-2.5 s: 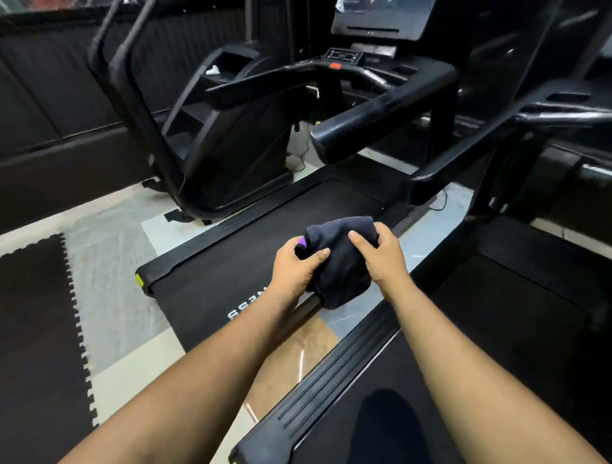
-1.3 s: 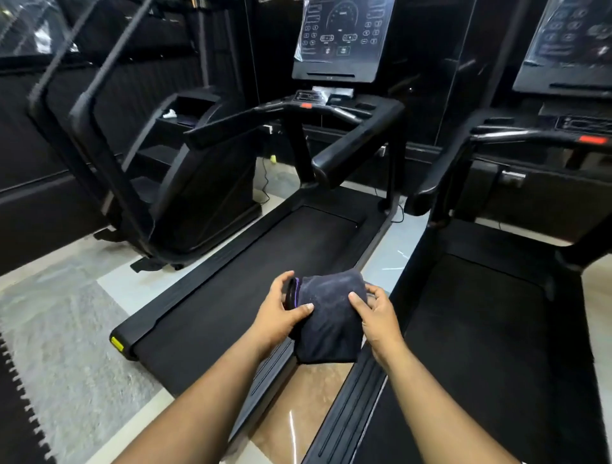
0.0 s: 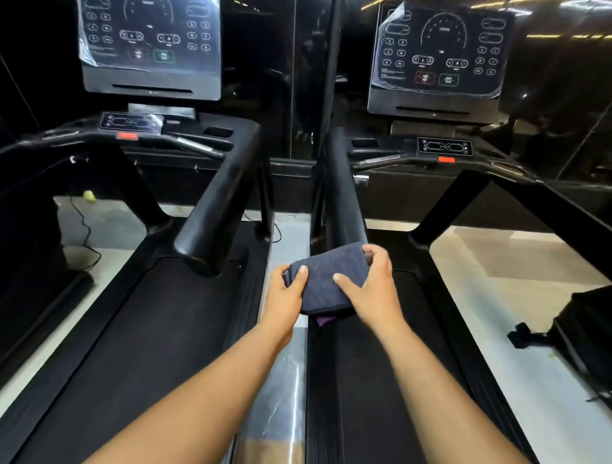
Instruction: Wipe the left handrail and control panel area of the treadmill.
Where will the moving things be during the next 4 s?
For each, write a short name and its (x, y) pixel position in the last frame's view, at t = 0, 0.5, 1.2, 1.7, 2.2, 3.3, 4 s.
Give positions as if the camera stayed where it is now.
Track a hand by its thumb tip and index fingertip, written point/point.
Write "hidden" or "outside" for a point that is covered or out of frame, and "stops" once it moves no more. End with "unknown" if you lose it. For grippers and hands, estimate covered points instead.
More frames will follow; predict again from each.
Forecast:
dark blue-gray and purple cleaning cloth: (328, 278) (347, 236) (341, 231) (344, 229) (342, 224) (345, 228) (341, 240)
left hand: (306, 269)/(301, 268) (323, 237)/(323, 252) (326, 219)/(337, 202) (330, 226)/(339, 199) (331, 227)/(341, 199) (333, 228)/(343, 200) (329, 223)/(338, 199)
right hand: (337, 278)/(361, 250) (326, 241)/(344, 217) (321, 255)/(325, 226) (330, 253)/(343, 219) (327, 243)/(341, 213) (326, 247)/(337, 223) (318, 256)/(319, 244)

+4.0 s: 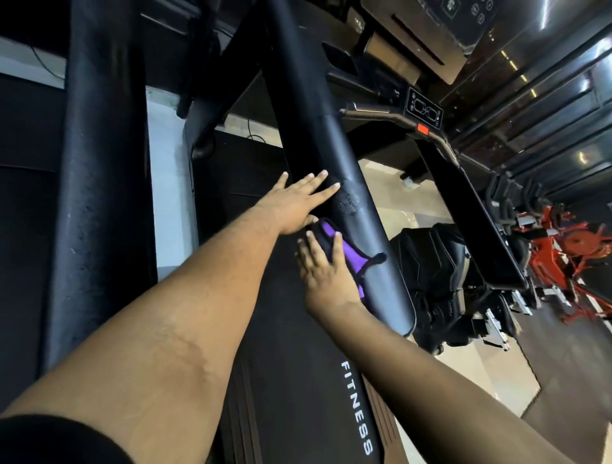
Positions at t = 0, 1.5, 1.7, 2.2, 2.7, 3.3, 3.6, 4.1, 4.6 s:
dark blue-gray and purple cleaning cloth: (340, 256) (353, 213) (332, 185) (321, 145) (321, 145) (320, 101) (308, 108) (295, 117) (311, 123)
left hand: (313, 215)/(334, 178) (301, 157)/(316, 129) (305, 147)/(317, 119) (291, 140)/(304, 112) (291, 133)/(305, 110) (286, 81)/(299, 60) (279, 74)/(295, 60) (277, 86)/(290, 68) (286, 94)/(292, 69)
right hand: (304, 277)/(296, 248) (333, 242)/(336, 198) (298, 206)/(298, 168) (301, 163)/(305, 122) (300, 156)/(306, 120) (300, 104)/(310, 72) (284, 125)/(286, 94) (277, 140)/(271, 113) (300, 142)/(304, 108)

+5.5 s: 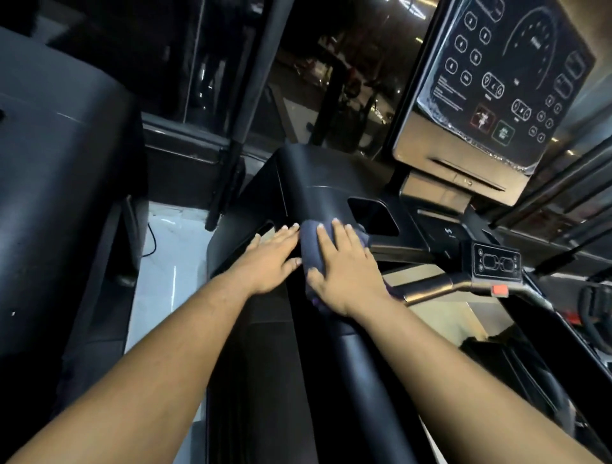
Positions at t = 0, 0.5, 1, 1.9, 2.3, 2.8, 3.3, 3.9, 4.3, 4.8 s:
dark blue-gray and purple cleaning cloth: (333, 258) (312, 249) (331, 338) (328, 383) (361, 449) outside outside outside hidden hidden
left hand: (297, 259)/(301, 227) (264, 244)/(266, 205) (258, 264)/(290, 234) (271, 289)/(305, 257) (293, 301)/(312, 266) (291, 332)/(311, 292) (335, 463)/(350, 398) outside unknown
right hand: (312, 270)/(324, 227) (281, 278)/(277, 240) (315, 390)/(305, 333) (303, 432)/(293, 376) outside/(348, 431) outside outside outside unknown

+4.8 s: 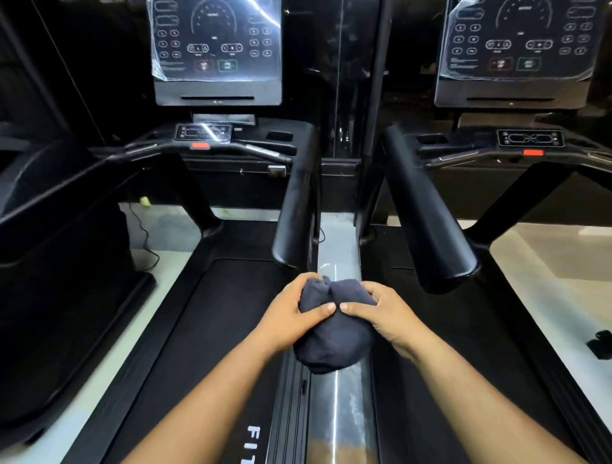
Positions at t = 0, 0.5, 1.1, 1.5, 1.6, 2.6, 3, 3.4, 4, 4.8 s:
dark blue-gray and purple cleaning cloth: (335, 325) (324, 258) (296, 245) (300, 247) (300, 260) (294, 258) (301, 262) (322, 303) (342, 295) (300, 224)
left hand: (334, 306)/(326, 285) (309, 256)/(282, 277) (282, 226)/(270, 217) (291, 225)/(274, 212) (288, 229)/(273, 215) (293, 222)/(272, 210) (302, 233)/(266, 216) (312, 302)/(312, 303) (324, 284)/(315, 279) (296, 224)/(268, 213)
right hand: (340, 308)/(344, 294) (316, 217)/(317, 204) (281, 228)/(287, 208) (289, 222)/(297, 208) (285, 241)/(293, 223) (282, 229)/(284, 211) (308, 232)/(322, 234) (320, 284)/(326, 288) (354, 284)/(358, 270) (293, 207)/(292, 196)

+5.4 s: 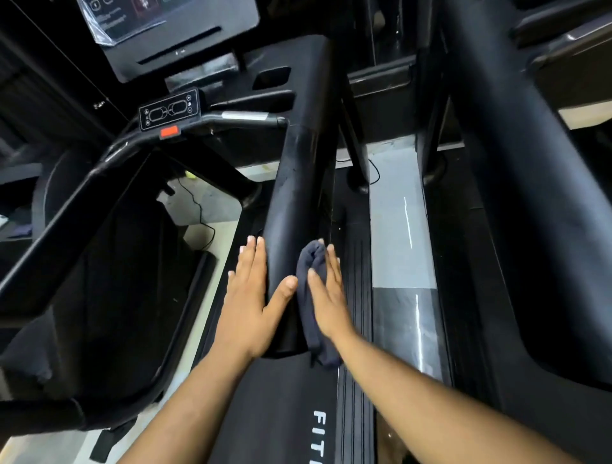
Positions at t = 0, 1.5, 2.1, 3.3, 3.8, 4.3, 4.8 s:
dark blue-gray and purple cleaning cloth: (315, 297) (297, 286) (301, 210) (296, 217) (308, 148) (318, 158) (328, 174)
left hand: (289, 276)/(257, 237) (287, 284)/(254, 239) (304, 266)/(266, 222) (301, 232)/(269, 196) (312, 197)/(275, 174) (313, 201)/(277, 179) (313, 202)/(278, 176)
right hand: (305, 268)/(319, 244) (279, 274)/(278, 235) (291, 194)/(291, 167) (281, 211)/(284, 176) (292, 148)/(289, 123) (308, 146)/(313, 121) (314, 157)/(332, 152)

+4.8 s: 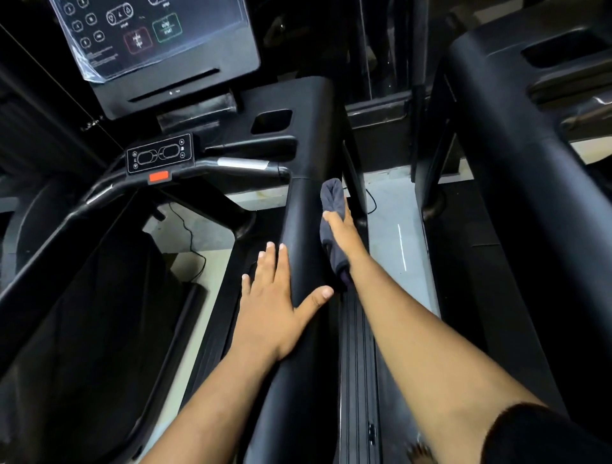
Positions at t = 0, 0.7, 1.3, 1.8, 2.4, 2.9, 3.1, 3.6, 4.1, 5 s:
dark blue-gray and purple cleaning cloth: (334, 230) (315, 251) (309, 165) (323, 132) (341, 167) (324, 173) (322, 169) (316, 129) (298, 134) (261, 122)
left hand: (326, 289)/(281, 243) (322, 293)/(278, 246) (322, 188)/(283, 170) (331, 161)/(291, 146) (333, 162)/(294, 147) (328, 161)/(289, 150) (318, 157)/(279, 151) (282, 133)/(244, 126) (272, 130)/(241, 132) (265, 130)/(228, 124)
right hand: (320, 214)/(337, 203) (292, 250)/(304, 212) (295, 163)/(285, 142) (311, 128)/(311, 108) (328, 147)/(344, 149) (310, 163)/(316, 140) (302, 168)/(302, 141) (309, 137)/(292, 122) (294, 143)/(271, 135) (249, 130)/(230, 120)

